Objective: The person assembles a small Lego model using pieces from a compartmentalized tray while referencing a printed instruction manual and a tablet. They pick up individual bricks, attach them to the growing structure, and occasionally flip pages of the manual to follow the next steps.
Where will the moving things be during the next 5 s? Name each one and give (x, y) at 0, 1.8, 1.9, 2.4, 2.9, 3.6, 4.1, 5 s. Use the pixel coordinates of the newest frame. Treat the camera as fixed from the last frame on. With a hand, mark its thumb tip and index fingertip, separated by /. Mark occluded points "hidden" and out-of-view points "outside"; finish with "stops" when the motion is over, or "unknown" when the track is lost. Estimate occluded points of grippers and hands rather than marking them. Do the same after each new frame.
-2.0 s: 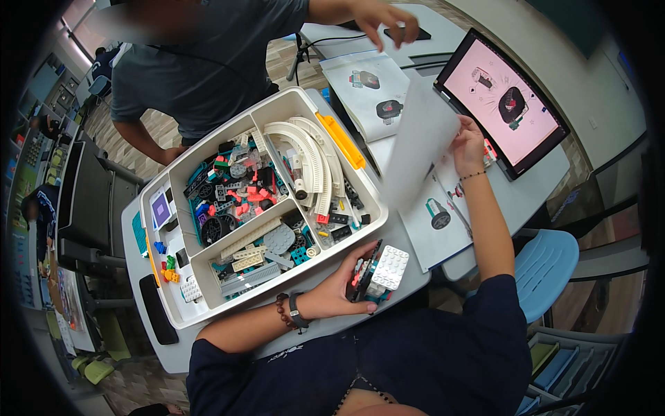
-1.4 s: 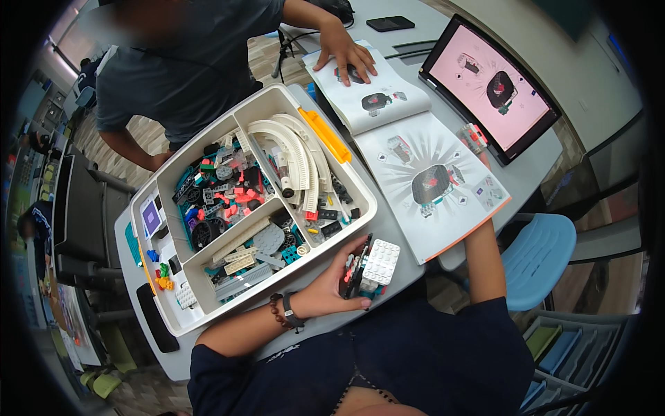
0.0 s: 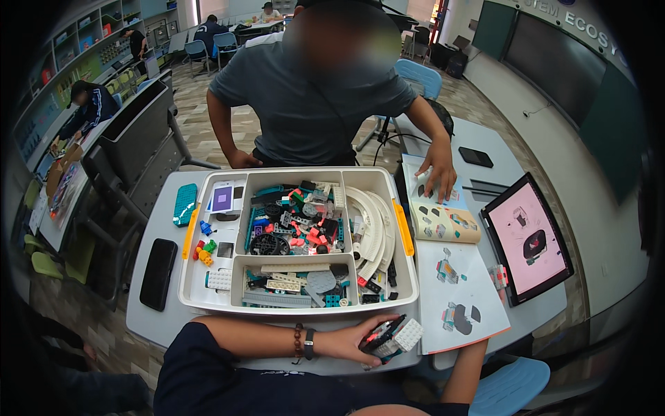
black and white Lego model: (393, 338) (379, 341) (379, 340) (382, 339) stops
printed instruction manual: hidden (447, 262) (449, 262) (448, 258) (449, 258) (437, 253) (435, 253) (447, 259)
left hand: (379, 363)/(398, 315) (366, 370)/(387, 317) stops

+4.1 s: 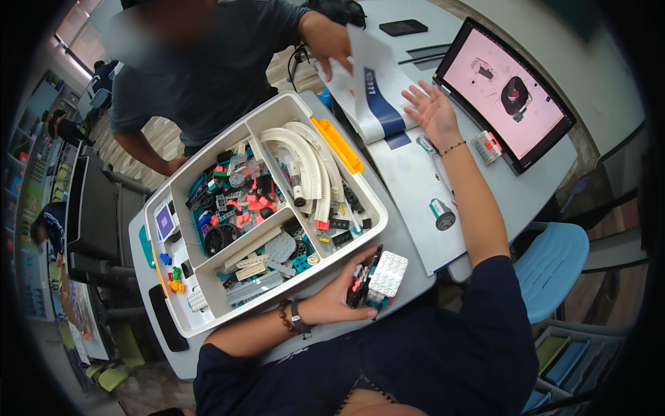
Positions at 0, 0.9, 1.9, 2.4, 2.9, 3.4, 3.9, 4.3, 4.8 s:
printed instruction manual: (403, 148) (421, 148) (427, 165) (426, 166) (422, 145) (420, 151) (432, 157) (405, 146) (404, 150)
right hand: (435, 86)/(419, 82) (511, 174)/(488, 161) (496, 219)/(487, 220) (491, 181)/(485, 172) (499, 142)/(480, 135) (505, 180)/(496, 170) (485, 115)/(478, 108) (439, 63)/(415, 70) (439, 77)/(420, 84)

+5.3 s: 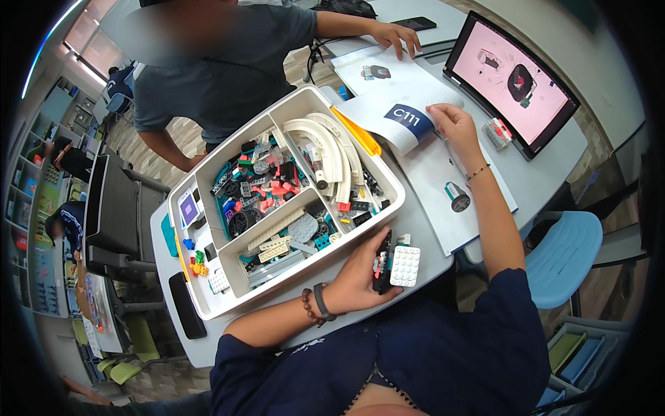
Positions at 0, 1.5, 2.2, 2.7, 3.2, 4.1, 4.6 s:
right hand: (433, 109)/(428, 110) (424, 124)/(432, 104) (426, 129)/(425, 111) (437, 130)/(436, 113) (454, 255)/(456, 236) (480, 226)/(484, 216) (480, 226)/(483, 218)

